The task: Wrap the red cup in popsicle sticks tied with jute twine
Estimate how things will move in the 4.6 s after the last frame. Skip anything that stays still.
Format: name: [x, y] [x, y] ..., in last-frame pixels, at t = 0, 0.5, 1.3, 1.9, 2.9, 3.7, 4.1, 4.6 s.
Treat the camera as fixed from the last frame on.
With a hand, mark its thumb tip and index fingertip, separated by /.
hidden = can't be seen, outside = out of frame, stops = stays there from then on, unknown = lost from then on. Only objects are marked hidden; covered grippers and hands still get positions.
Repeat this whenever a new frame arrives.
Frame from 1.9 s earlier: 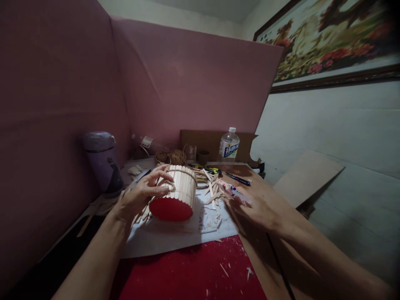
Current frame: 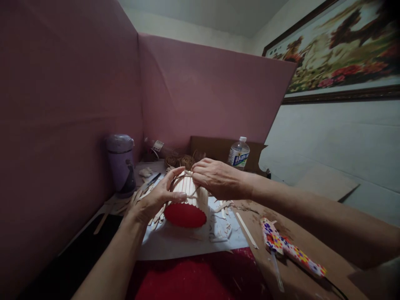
red cup covered in popsicle sticks: [187, 203] [190, 200] [190, 200] [191, 200] [196, 197] stops
length of jute twine: [196, 189] [201, 182] [205, 193] [239, 208] [244, 219] [242, 228] [241, 230] [239, 229]
left hand: [185, 195]/[187, 169] [186, 195]/[187, 171] [187, 197]/[189, 173] [187, 197]/[189, 173] [190, 196]/[189, 173] [195, 180]/[199, 180] [194, 182]/[198, 180] [194, 183]/[198, 181]
right hand: [199, 184]/[197, 185] [211, 175]/[212, 176] [207, 189]/[206, 190] [207, 192]/[213, 196] [209, 190]/[214, 195] [207, 191]/[213, 198] stops

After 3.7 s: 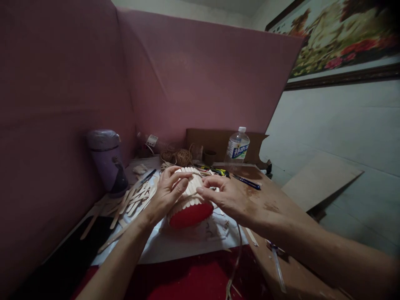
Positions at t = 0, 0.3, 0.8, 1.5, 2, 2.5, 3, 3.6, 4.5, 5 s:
length of jute twine: [239, 231] [239, 233] [237, 232] [231, 224] [232, 222] [232, 222] [232, 223] [230, 225] [228, 227] [222, 224]
left hand: [187, 178]/[193, 177] [186, 180]/[192, 177] [187, 181]/[191, 178] [186, 181]/[190, 178] [186, 181]/[191, 177] [186, 181]/[191, 177] [186, 181]/[190, 177] [186, 181]/[190, 177] [191, 190]/[190, 176] [171, 172]/[184, 173]
right hand: [200, 189]/[207, 198] [199, 188]/[207, 200] [199, 188]/[209, 200] [201, 192]/[215, 201] [202, 190]/[209, 197] [203, 191]/[209, 196] [203, 188]/[216, 198] [202, 189]/[215, 198] [201, 188]/[213, 196] [214, 173]/[206, 193]

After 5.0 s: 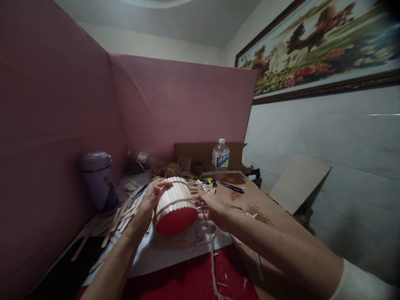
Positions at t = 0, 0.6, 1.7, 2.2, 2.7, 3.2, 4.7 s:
floral hot glue gun: [253, 239] [253, 239] [253, 239] [253, 239] [263, 232] [276, 210] [253, 214]
left hand: [158, 185]/[171, 185] [144, 181]/[150, 189] [146, 183]/[147, 190] [135, 188]/[139, 188] [155, 187]/[156, 190] [163, 189]/[166, 192] [169, 190]/[171, 194]
right hand: [197, 182]/[191, 201] [207, 182]/[201, 194] [207, 199]/[209, 203] [241, 198]/[243, 202] [268, 236]/[257, 224] [271, 216]/[264, 205] [251, 218]/[250, 210]

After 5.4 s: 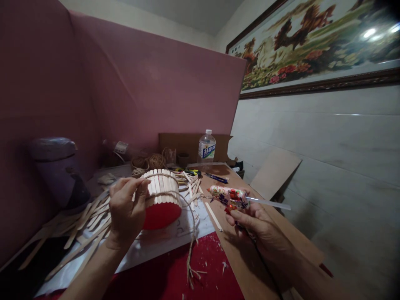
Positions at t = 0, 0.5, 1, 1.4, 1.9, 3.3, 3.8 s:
floral hot glue gun: [233, 202] [222, 198] [201, 181] [223, 164] [223, 169] [166, 168] [165, 168]
length of jute twine: [194, 221] [194, 221] [194, 221] [194, 221] [174, 225] [137, 230] [136, 230]
left hand: [147, 183]/[150, 187] [120, 178]/[126, 185] [152, 181]/[155, 177] [190, 212]/[196, 204] [183, 199]/[187, 198] [155, 199]/[159, 192] [154, 199]/[158, 192]
right hand: [229, 210]/[236, 210] [222, 206]/[222, 214] [197, 195]/[203, 213] [208, 184]/[210, 200] [207, 187]/[209, 207] [177, 186]/[192, 201] [177, 185]/[192, 200]

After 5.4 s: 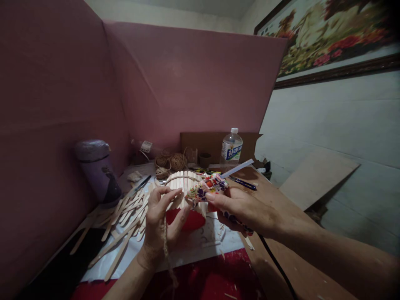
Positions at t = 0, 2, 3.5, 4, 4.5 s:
left hand: [185, 204]/[183, 192] [182, 203]/[182, 193] [179, 202]/[181, 194] [176, 202]/[179, 193] [175, 201]/[178, 193]
right hand: [203, 194]/[220, 206] [207, 194]/[221, 206] [209, 195]/[222, 211] [211, 198]/[222, 216] [211, 198]/[223, 217]

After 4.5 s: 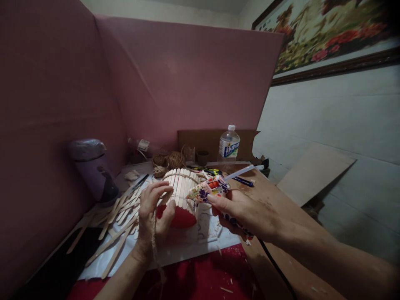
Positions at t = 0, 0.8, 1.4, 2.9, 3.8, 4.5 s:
floral hot glue gun: [212, 191] [216, 194] [218, 196] [221, 202] [224, 204] [226, 204]
right hand: [207, 196]/[218, 214] [210, 199]/[232, 220] [211, 201]/[232, 226] [215, 206]/[224, 227] [218, 208]/[227, 231] [219, 209]/[231, 233]

